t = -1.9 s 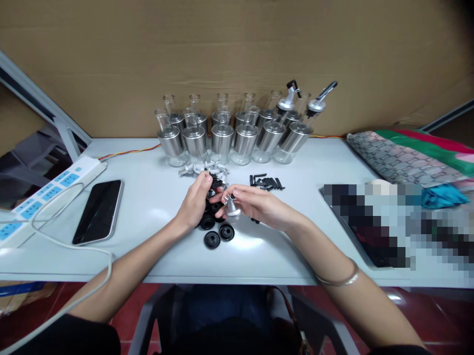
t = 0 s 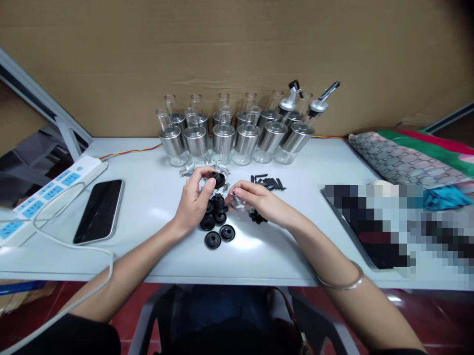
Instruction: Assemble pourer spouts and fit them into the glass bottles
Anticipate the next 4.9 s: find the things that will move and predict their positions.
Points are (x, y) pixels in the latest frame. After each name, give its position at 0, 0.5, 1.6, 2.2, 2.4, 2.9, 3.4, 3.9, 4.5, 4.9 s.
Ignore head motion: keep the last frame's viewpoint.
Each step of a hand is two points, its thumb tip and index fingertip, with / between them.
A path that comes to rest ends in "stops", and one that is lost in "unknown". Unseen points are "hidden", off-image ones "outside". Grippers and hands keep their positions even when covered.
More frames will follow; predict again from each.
silver pourer spout: (237, 201) (240, 189) (253, 183) (259, 177) (268, 167) (248, 170) (247, 172) (249, 177) (243, 175) (236, 175)
black round stopper: (218, 179) (220, 177) (238, 176) (234, 178) (238, 182) (234, 176) (236, 175) (238, 182) (232, 178) (232, 181)
left hand: (213, 178)/(216, 175) (216, 182)/(215, 173) (226, 178)/(234, 175) (227, 186)/(229, 185) (229, 188)/(230, 188) (226, 181)/(223, 178) (229, 182)/(239, 162) (233, 187)/(244, 169) (228, 181)/(238, 167) (230, 183)/(241, 167)
right hand: (230, 189)/(231, 199) (244, 174)/(236, 181) (258, 166)/(244, 175) (266, 158)/(252, 170) (275, 148)/(262, 159) (263, 158)/(253, 164) (265, 162)/(253, 165) (264, 164)/(253, 169) (259, 168)/(248, 171) (236, 183)/(236, 176)

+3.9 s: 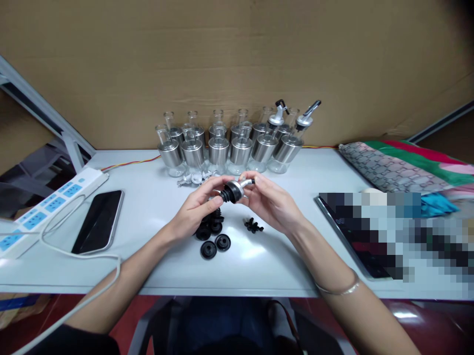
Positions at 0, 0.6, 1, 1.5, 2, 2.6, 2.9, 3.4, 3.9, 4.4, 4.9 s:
silver pourer spout: (240, 187) (234, 186) (229, 186) (228, 189) (227, 192) (224, 197) (224, 199) (224, 202) (227, 188) (216, 183) (211, 186)
black round stopper: (230, 192) (225, 188) (225, 191) (228, 195) (227, 198) (225, 202) (225, 205) (225, 208) (229, 195) (217, 190) (208, 203)
left hand: (225, 198)/(236, 180) (220, 192)/(230, 179) (223, 193)/(234, 178) (225, 200)/(219, 203) (225, 204)/(218, 210) (224, 211)/(213, 212) (223, 212)/(212, 214) (222, 215)/(210, 216) (224, 204)/(223, 196) (220, 194)/(223, 182) (211, 199)/(218, 197)
right hand: (253, 176)/(244, 180) (248, 180)/(240, 182) (229, 193)/(229, 186) (228, 198)/(230, 190) (229, 205)/(226, 192) (230, 210)/(225, 200) (226, 212)/(226, 201) (229, 214)/(230, 207) (229, 202)/(241, 193) (233, 195)/(230, 192) (262, 183)/(257, 183)

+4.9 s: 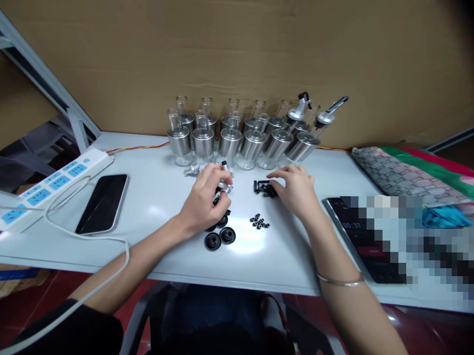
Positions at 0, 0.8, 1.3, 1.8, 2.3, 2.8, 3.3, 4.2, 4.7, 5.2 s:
silver pourer spout: (224, 177) (227, 191) (225, 190) (228, 191) (223, 189) (233, 194) (235, 194) (245, 189) (254, 195) (257, 198)
black round stopper: (219, 194) (221, 200) (220, 198) (218, 197) (216, 195) (229, 204) (234, 203) (248, 198) (261, 201) (265, 202)
black spout lever cap: hidden (265, 166) (239, 180) (240, 182) (238, 181) (237, 181) (234, 179) (236, 177) (243, 184) (243, 187)
left hand: (222, 191)/(230, 189) (229, 195)/(235, 175) (231, 190)/(237, 172) (234, 190)/(241, 175) (233, 188)/(236, 176) (240, 187)/(232, 180) (239, 186)/(224, 183) (233, 181)/(232, 176) (240, 195)/(233, 190) (243, 198)/(236, 190)
right hand: (272, 180)/(265, 180) (268, 172)/(266, 175) (241, 189)/(247, 193) (236, 193)/(244, 197) (237, 193)/(242, 187) (245, 188)/(238, 183) (234, 202)/(235, 181) (244, 200)/(239, 175) (257, 207)/(247, 169) (236, 204)/(252, 168)

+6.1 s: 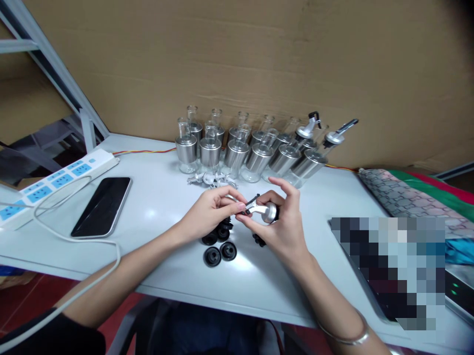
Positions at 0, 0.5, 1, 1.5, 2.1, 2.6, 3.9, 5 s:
silver pourer spout: (265, 210) (267, 212) (269, 215) (262, 221) (267, 219) (266, 184) (335, 111) (266, 142)
black round stopper: (276, 212) (277, 215) (279, 217) hidden hidden hidden (315, 125) (260, 157)
black spout lever cap: (252, 201) (253, 201) (255, 205) (252, 212) (258, 206) (259, 177) (345, 91) (281, 121)
glass bottle with steel sleeve: (258, 159) (258, 159) (258, 159) (258, 159) (258, 159) (258, 159) (242, 228) (235, 226)
left hand: (247, 206)/(244, 206) (248, 209)/(250, 200) (249, 213)/(258, 208) (247, 222)/(253, 222) (247, 213)/(256, 218) (236, 200)/(246, 194) (253, 265)/(264, 249) (243, 252)/(259, 245)
right hand: (239, 214)/(266, 181) (243, 213)/(267, 186) (245, 215)/(265, 188) (241, 223)/(256, 200) (246, 217)/(263, 213) (255, 184)/(261, 168) (323, 76)/(283, 106) (256, 111)/(238, 157)

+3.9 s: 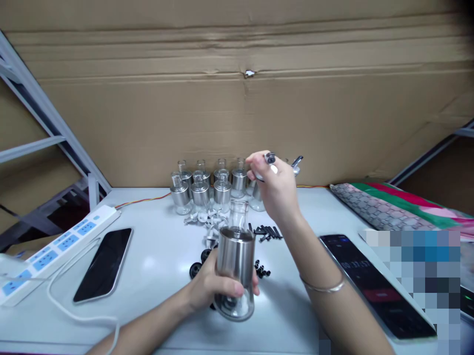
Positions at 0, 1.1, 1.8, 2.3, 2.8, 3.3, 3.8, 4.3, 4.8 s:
silver pourer spout: (268, 169) (231, 193) (239, 167) (249, 171) stops
black round stopper: (261, 177) (230, 203) (235, 179) (247, 178) stops
black spout lever cap: (270, 158) (237, 180) (243, 155) (252, 162) stops
glass bottle with steel sleeve: (236, 261) (228, 260) (230, 219) (244, 197) stops
left hand: (244, 293)/(255, 278) (233, 282)/(248, 274) (212, 223)/(215, 213) (197, 216)/(200, 209) (181, 208)/(181, 200) (178, 199)/(168, 187) (185, 200)/(171, 186) unknown
right hand: (253, 155)/(240, 167) (220, 177)/(216, 206) (232, 171)/(225, 178) (243, 169)/(241, 168) (240, 173)/(243, 160) (263, 173)/(261, 157) (243, 192)/(258, 166) (264, 170)/(276, 157) (270, 170)/(288, 156)

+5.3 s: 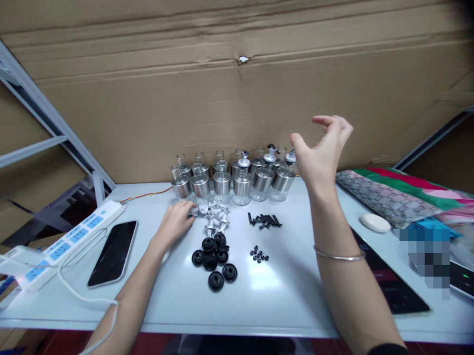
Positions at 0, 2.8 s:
right hand: (295, 137)/(309, 116) (204, 212)/(206, 192)

